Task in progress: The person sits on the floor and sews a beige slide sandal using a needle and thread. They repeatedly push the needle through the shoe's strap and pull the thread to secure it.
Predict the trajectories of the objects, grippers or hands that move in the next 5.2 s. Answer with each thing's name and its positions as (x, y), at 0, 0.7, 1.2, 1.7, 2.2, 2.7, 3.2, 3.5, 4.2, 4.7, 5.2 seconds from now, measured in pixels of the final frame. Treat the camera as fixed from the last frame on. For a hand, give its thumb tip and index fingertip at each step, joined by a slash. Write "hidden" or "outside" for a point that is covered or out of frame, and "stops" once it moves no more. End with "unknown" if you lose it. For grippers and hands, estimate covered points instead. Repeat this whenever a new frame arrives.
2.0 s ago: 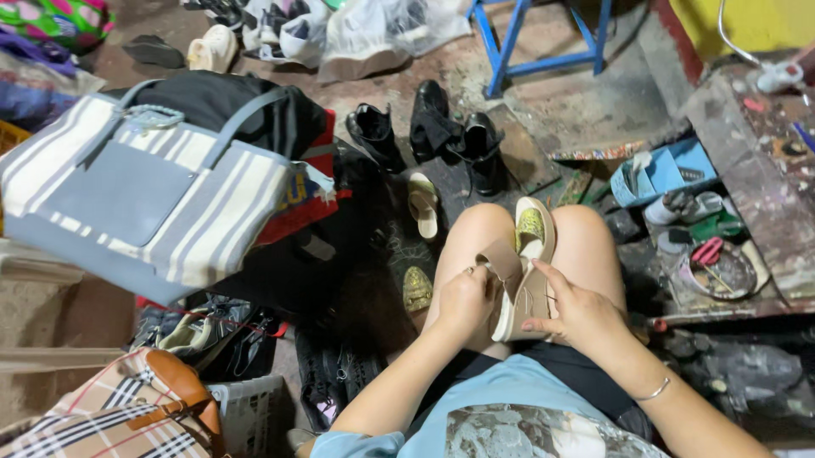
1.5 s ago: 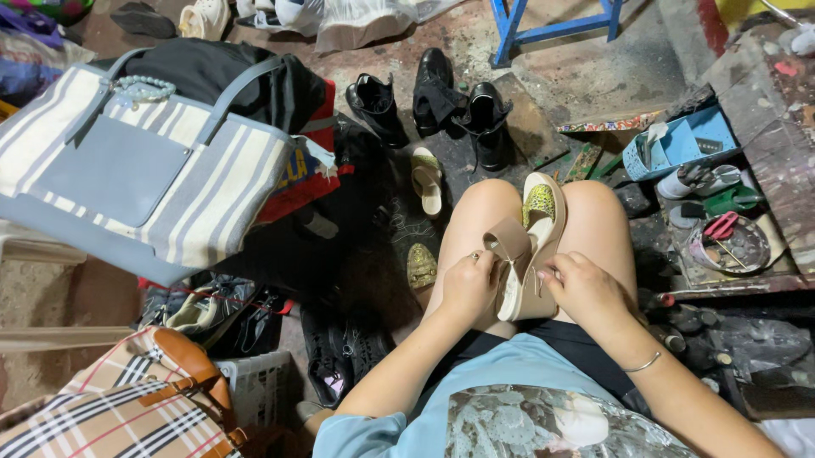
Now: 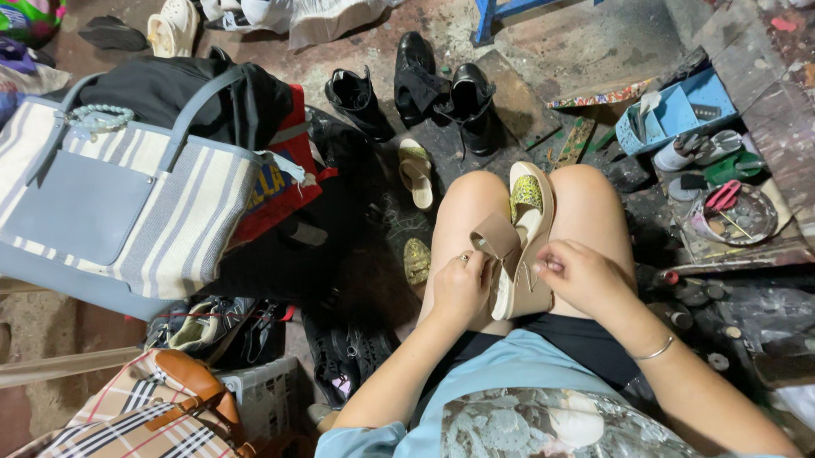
wooden-handled sewing awl needle: (549, 265) (602, 239) (598, 231) (599, 245) (596, 251) (592, 253) (590, 254) (589, 255) (581, 266) (541, 271) (546, 268)
beige sewing thread: (531, 276) (563, 281) (566, 272) (560, 269) (549, 270) (553, 268) (553, 269) (552, 272) (539, 274) (525, 272) (526, 273)
right hand: (536, 268)/(543, 258) (585, 231)/(593, 222) (572, 225)/(587, 208) (573, 231)/(577, 224) (572, 240)/(576, 233) (570, 240)/(574, 233) (568, 241)/(573, 235) (568, 240)/(573, 233) (569, 266)/(569, 255) (541, 275)/(547, 269) (551, 275)/(556, 265)

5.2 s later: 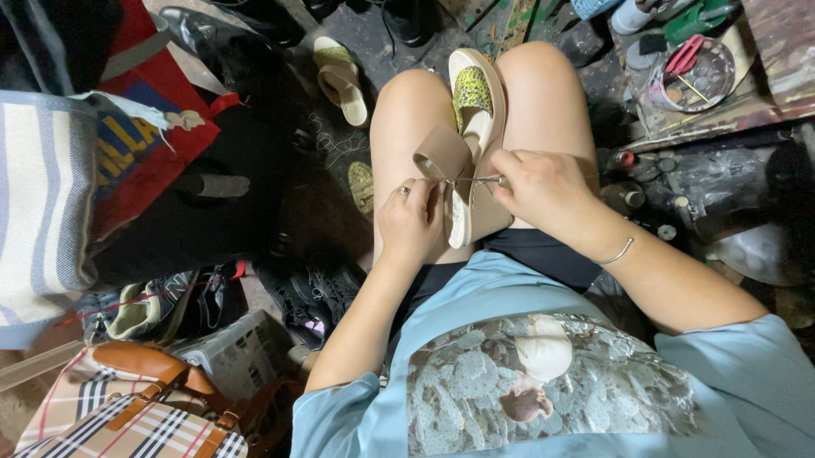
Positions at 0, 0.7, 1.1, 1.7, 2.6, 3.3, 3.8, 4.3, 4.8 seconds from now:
beige wedge sandal with yellow patterned strap: (469, 150) (471, 149) (475, 152) (474, 153) (492, 141) (477, 149) stops
wooden-handled sewing awl needle: (490, 179) (485, 193) (494, 180) (505, 162) (501, 173) (622, 116) (518, 166) (504, 171) (501, 173)
beige sewing thread: (469, 191) (483, 195) (557, 159) (500, 172) (371, 166) (554, 149) (594, 124) stops
left hand: (439, 190)/(434, 187) (440, 189)/(434, 185) (440, 189)/(435, 186) (426, 187)/(424, 185) (277, 130)/(290, 146) (428, 188)/(421, 181) (457, 191)/(456, 179) stops
right hand: (496, 186)/(501, 174) (501, 191)/(504, 179) (626, 141)/(618, 124) (512, 166)/(516, 159) (512, 169)/(521, 165) (598, 125)/(618, 101) (556, 195)/(534, 169) (541, 195)/(518, 179) (536, 194)/(516, 180)

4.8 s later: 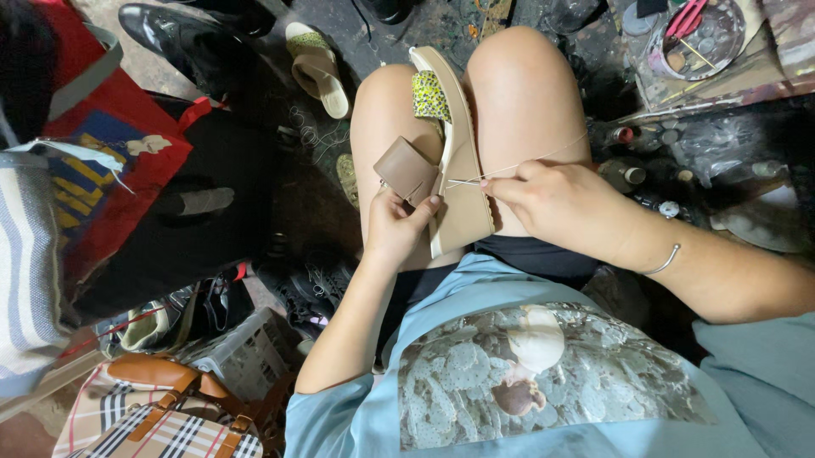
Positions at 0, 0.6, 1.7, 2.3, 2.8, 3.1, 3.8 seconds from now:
wooden-handled sewing awl needle: (472, 182) (466, 182) hidden (548, 200) (553, 201) (557, 201) (566, 189)
beige sewing thread: (541, 154) (541, 154) (436, 231) (502, 176) (520, 167) (523, 168) (529, 158)
left hand: (437, 200)/(435, 182) (436, 196)/(436, 186) (422, 216)/(419, 206) (418, 207)/(414, 193) (427, 204)/(433, 189) (421, 201)/(420, 184) (427, 207)/(433, 189)
right hand: (510, 202)/(489, 188) (500, 207)/(484, 191) (465, 192)/(467, 185) (466, 197)/(466, 193) (467, 195)/(466, 190) (468, 194)/(466, 188) (473, 190)/(469, 186)

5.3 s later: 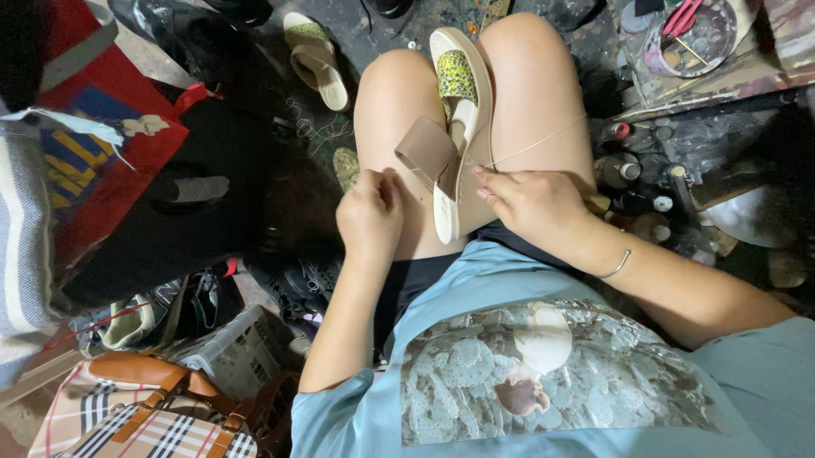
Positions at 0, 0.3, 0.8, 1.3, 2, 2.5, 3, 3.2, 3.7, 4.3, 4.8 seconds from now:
wooden-handled sewing awl needle: (591, 201) (593, 201) (596, 201) (550, 187) (486, 166) (485, 172) (488, 172) (478, 171) (516, 180) (540, 176) (493, 165)
beige sewing thread: (414, 178) (378, 180) (363, 167) (390, 176) (546, 149) (546, 149) (546, 149) (475, 175) (479, 175) (539, 138) (382, 188)
left hand: (389, 180)/(382, 185) (323, 184)/(321, 195) (305, 161)/(304, 175) (332, 177)/(320, 165) (455, 187)/(449, 176) (450, 185)/(446, 167) (450, 187)/(445, 168) (430, 198)/(427, 184) (431, 192)/(424, 180) (256, 205)/(255, 211) (358, 188)/(346, 189)
right hand: (483, 196)/(477, 176) (483, 203)/(477, 178) (484, 203)/(477, 181) (518, 173)/(511, 155) (533, 193)/(507, 176) (529, 193)/(501, 178) (500, 195)/(472, 177) (505, 196)/(490, 177) (518, 170)/(514, 165) (631, 98)/(640, 106) (509, 169)/(506, 160)

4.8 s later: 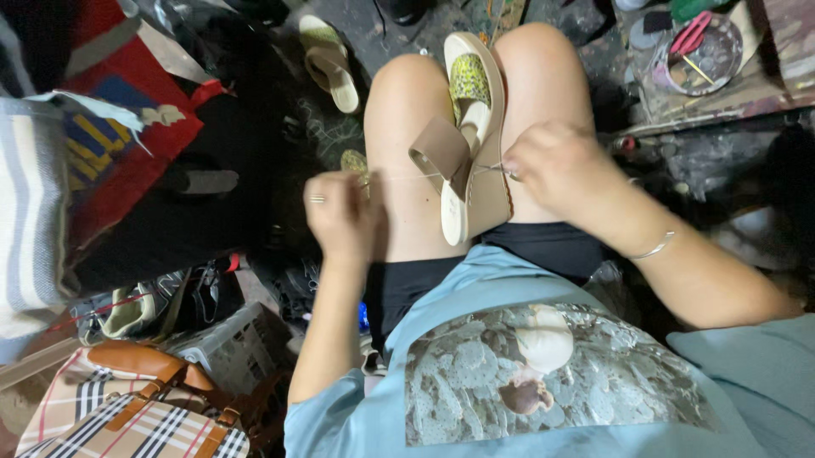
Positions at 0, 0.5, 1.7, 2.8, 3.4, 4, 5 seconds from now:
beige wedge sandal with yellow patterned strap: (467, 140) (467, 150) (453, 160) (450, 149) (455, 146) (463, 149) (460, 152)
wooden-handled sewing awl needle: (502, 167) hidden hidden (565, 163) (569, 178) (588, 179) hidden
beige sewing thread: (397, 179) hidden hidden hidden (539, 128) (548, 133) (538, 144)
left hand: (370, 183)/(358, 183) (438, 200)/(435, 201) (433, 191)/(435, 179) (435, 188)/(434, 181) (439, 193)/(442, 178) (440, 193)/(444, 178) (440, 197)/(430, 186)
right hand: (519, 169)/(517, 161) (480, 179)/(487, 175) (470, 190)/(469, 184) (479, 177)/(472, 171) (486, 183)/(479, 175) (502, 182)/(488, 172) (490, 222)/(519, 181)

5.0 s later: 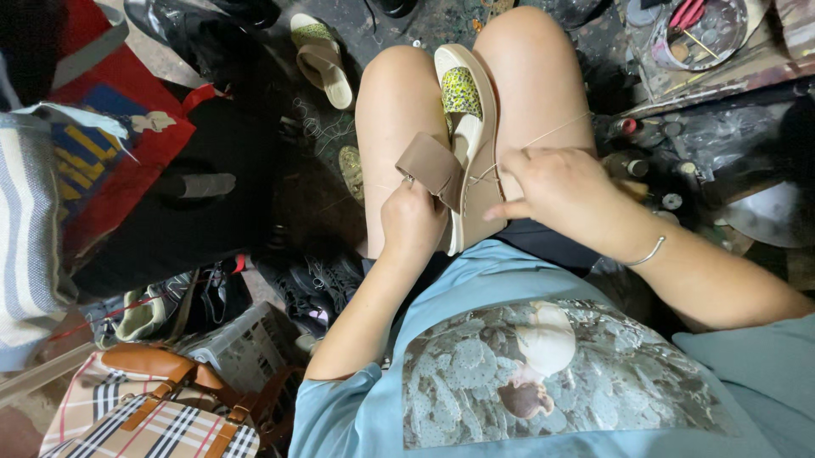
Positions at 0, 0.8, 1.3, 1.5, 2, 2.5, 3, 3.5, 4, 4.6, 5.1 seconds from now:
beige wedge sandal with yellow patterned strap: (460, 149) (458, 149) (459, 149) (459, 151) (455, 147) (449, 135) (460, 148) stops
wooden-handled sewing awl needle: hidden hidden (563, 224) (563, 225) (562, 186) (561, 134) (491, 174) (488, 179) (486, 177) hidden hidden
beige sewing thread: (541, 137) (544, 133) (551, 131) (556, 130) (382, 178) (498, 143) (532, 139) (532, 139) (532, 139) (412, 199) (375, 210)
left hand: (441, 196)/(430, 186) (437, 194)/(427, 184) (442, 195)/(437, 183) (439, 196)/(435, 187) (351, 183)/(347, 186) (366, 200)/(363, 176) (457, 195)/(450, 185) (456, 194)/(450, 180) (451, 194)/(448, 176) (395, 207)/(397, 192) (302, 217)/(300, 213)
right hand: (493, 223)/(522, 179) (486, 189)/(489, 185) (483, 168)/(480, 173) (481, 176)/(478, 172) (474, 173)/(483, 162) (535, 137)/(552, 106) (533, 195)/(506, 182) (532, 195)/(502, 183) (499, 198)/(461, 183) (471, 196)/(453, 168) (483, 185)/(488, 176)

